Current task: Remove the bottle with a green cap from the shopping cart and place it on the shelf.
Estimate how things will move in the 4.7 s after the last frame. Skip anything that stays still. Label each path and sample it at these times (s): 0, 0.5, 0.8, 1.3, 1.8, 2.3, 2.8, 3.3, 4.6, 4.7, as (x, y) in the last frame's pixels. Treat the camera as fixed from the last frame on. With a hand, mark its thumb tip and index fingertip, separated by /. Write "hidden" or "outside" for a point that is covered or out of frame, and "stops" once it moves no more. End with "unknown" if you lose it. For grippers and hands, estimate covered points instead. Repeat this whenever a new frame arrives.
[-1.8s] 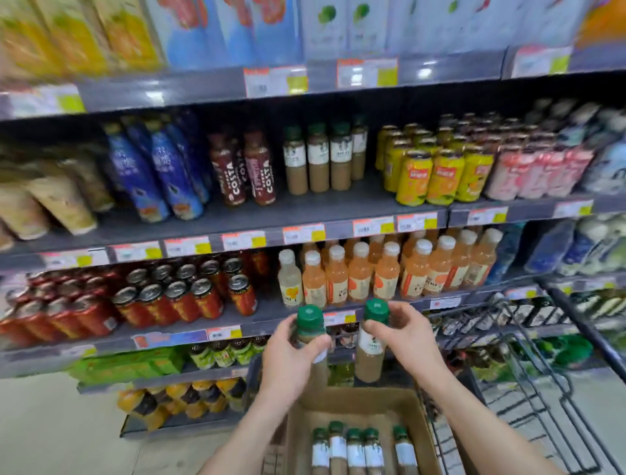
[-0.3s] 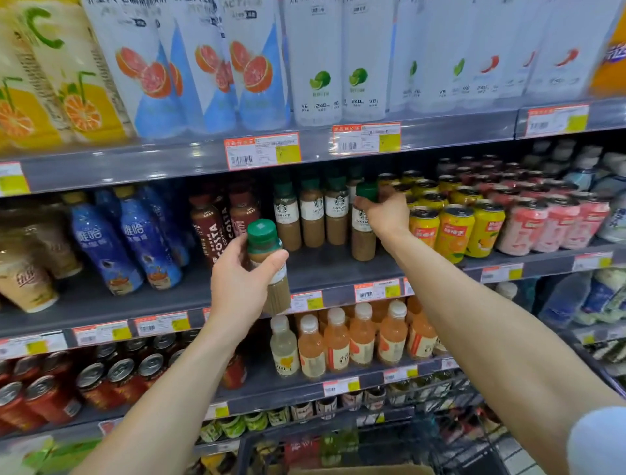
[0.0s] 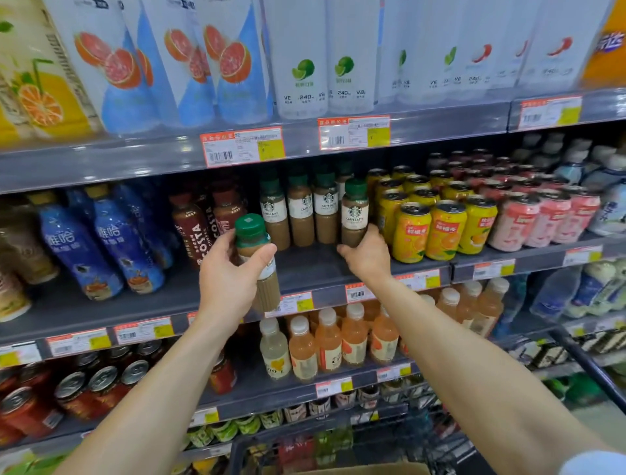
green-capped Starbucks latte bottle: (258, 262) (258, 256) (257, 254) (257, 256) (270, 236) (275, 229) (277, 226) (277, 226) hidden hidden
left hand: (271, 244)/(253, 229) (270, 240)/(251, 222) (271, 244)/(253, 223) (275, 261)/(246, 241) (282, 241)/(267, 230) (282, 255)/(266, 245) (281, 250)/(265, 235) (283, 259)/(263, 238) outside outside
right hand: (339, 246)/(362, 232) (340, 225)/(360, 219) (345, 231)/(360, 217) (342, 242)/(363, 232) (339, 265)/(346, 264) (338, 265)/(346, 265) (338, 263)/(346, 262) (338, 264)/(346, 263) outside outside

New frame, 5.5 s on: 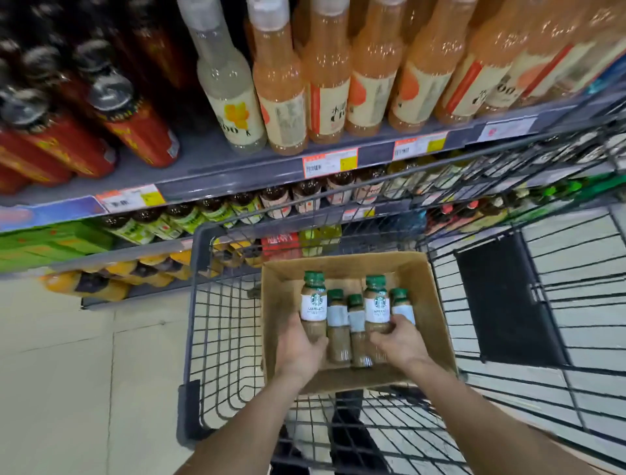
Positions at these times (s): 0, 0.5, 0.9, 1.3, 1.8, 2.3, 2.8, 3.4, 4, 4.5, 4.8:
green-capped Starbucks latte bottle: (314, 309) (297, 222) outside hidden outside outside hidden outside outside outside outside
green-capped Starbucks latte bottle: (378, 311) (400, 224) outside hidden outside outside outside stops
left hand: (325, 337)/(309, 318) (319, 277)/(286, 220) outside unknown
right hand: (370, 334)/(378, 325) (374, 270)/(401, 238) (401, 7)/outside unknown

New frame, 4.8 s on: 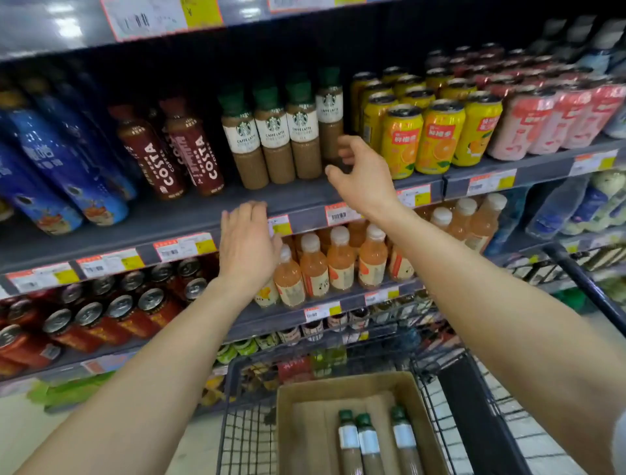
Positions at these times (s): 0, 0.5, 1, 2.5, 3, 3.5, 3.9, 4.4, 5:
green-capped Starbucks latte bottle: (349, 444) (349, 444) (349, 444) (319, 364) (279, 276) (242, 162) (239, 164) (243, 171) (244, 171)
green-capped Starbucks latte bottle: (406, 442) (406, 442) (402, 440) (360, 379) (327, 295) (344, 139) (339, 133) (337, 130) (334, 126)
left hand: (275, 233)/(261, 206) (326, 360)/(313, 337) (352, 469)/(341, 469) (330, 405)/(311, 378) (291, 322)/(261, 296) (258, 207)/(224, 186) (255, 191)/(222, 176) (269, 193)/(229, 184) (259, 195)/(235, 182)
right hand: (329, 167)/(340, 142) (378, 331)/(382, 319) (400, 451)/(413, 463) (347, 396)/(369, 378) (314, 309)/(344, 277) (328, 169)/(353, 144) (329, 158)/(348, 134) (324, 164)/(356, 142) (327, 160)/(346, 136)

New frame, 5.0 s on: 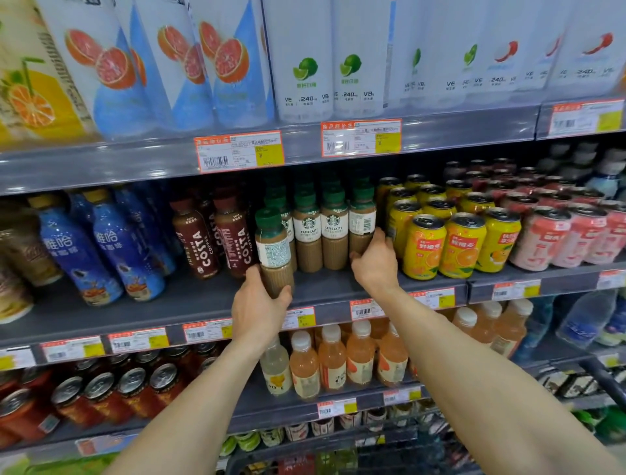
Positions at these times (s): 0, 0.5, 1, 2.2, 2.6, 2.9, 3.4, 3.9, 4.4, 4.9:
green-capped Starbucks latte bottle: (274, 254) (274, 247) (274, 246) hidden hidden hidden (280, 243) stops
green-capped Starbucks latte bottle: outside outside outside outside outside outside outside (328, 392) (324, 279) (317, 248)
left hand: (289, 285)/(267, 270) (287, 280)/(265, 271) (291, 278)/(264, 274) outside outside outside outside (340, 446)/(324, 404) (323, 319)/(312, 307) (293, 280)/(253, 261)
right hand: (354, 253)/(373, 233) (356, 272)/(384, 241) (363, 346)/(375, 310) outside outside outside outside (325, 431)/(340, 394) (308, 314)/(328, 284) (309, 269)/(321, 245)

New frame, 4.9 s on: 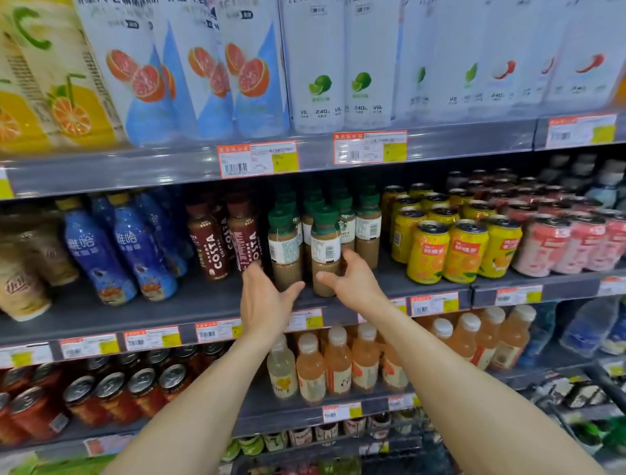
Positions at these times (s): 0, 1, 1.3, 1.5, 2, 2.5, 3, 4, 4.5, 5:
green-capped Starbucks latte bottle: (344, 225) (344, 225) (344, 225) (344, 225) (344, 225) (344, 225) (344, 225) (344, 225) (342, 234) (347, 241)
left hand: (302, 282)/(264, 263) (303, 283)/(279, 277) (309, 279)/(280, 274) (303, 278)/(283, 278) (301, 275)/(281, 274) (298, 277)/(273, 254) (301, 275)/(278, 264) (302, 275)/(276, 269) (320, 282)/(278, 276) (323, 278)/(282, 276)
right hand: (318, 272)/(329, 249) (316, 281)/(335, 263) (320, 280)/(333, 262) (321, 280)/(339, 259) (324, 274)/(336, 256) (313, 278)/(335, 255) (313, 279)/(332, 254) (319, 275)/(333, 257) (333, 193)/(356, 181) (334, 210)/(350, 194)

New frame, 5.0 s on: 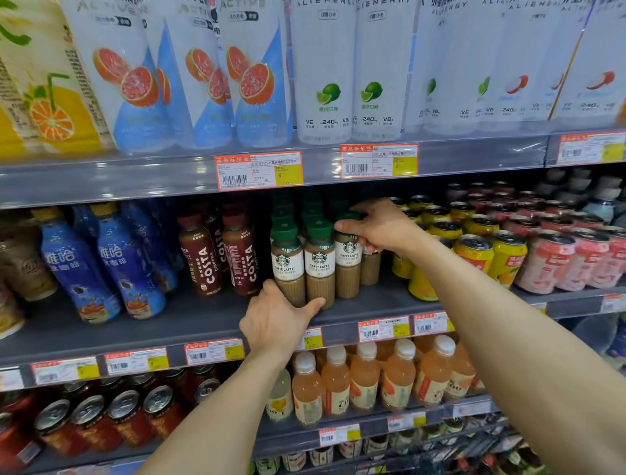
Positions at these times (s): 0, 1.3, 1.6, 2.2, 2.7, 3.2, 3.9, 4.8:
green-capped Starbucks latte bottle: (371, 255) (376, 247) (384, 251) (383, 255) stops
left hand: (323, 295)/(279, 292) (323, 296)/(279, 296) (322, 295)/(278, 296) (322, 296)/(279, 297) (324, 296)/(280, 297) (324, 297)/(280, 297) (283, 256)/(265, 245) (282, 201)/(287, 203)
right hand: (336, 224)/(351, 206) (372, 217)/(366, 201) (378, 224)/(372, 202) (379, 225)/(371, 206) (350, 228)/(348, 208) (351, 230)/(348, 207) (366, 206)/(359, 184) (330, 206)/(323, 191)

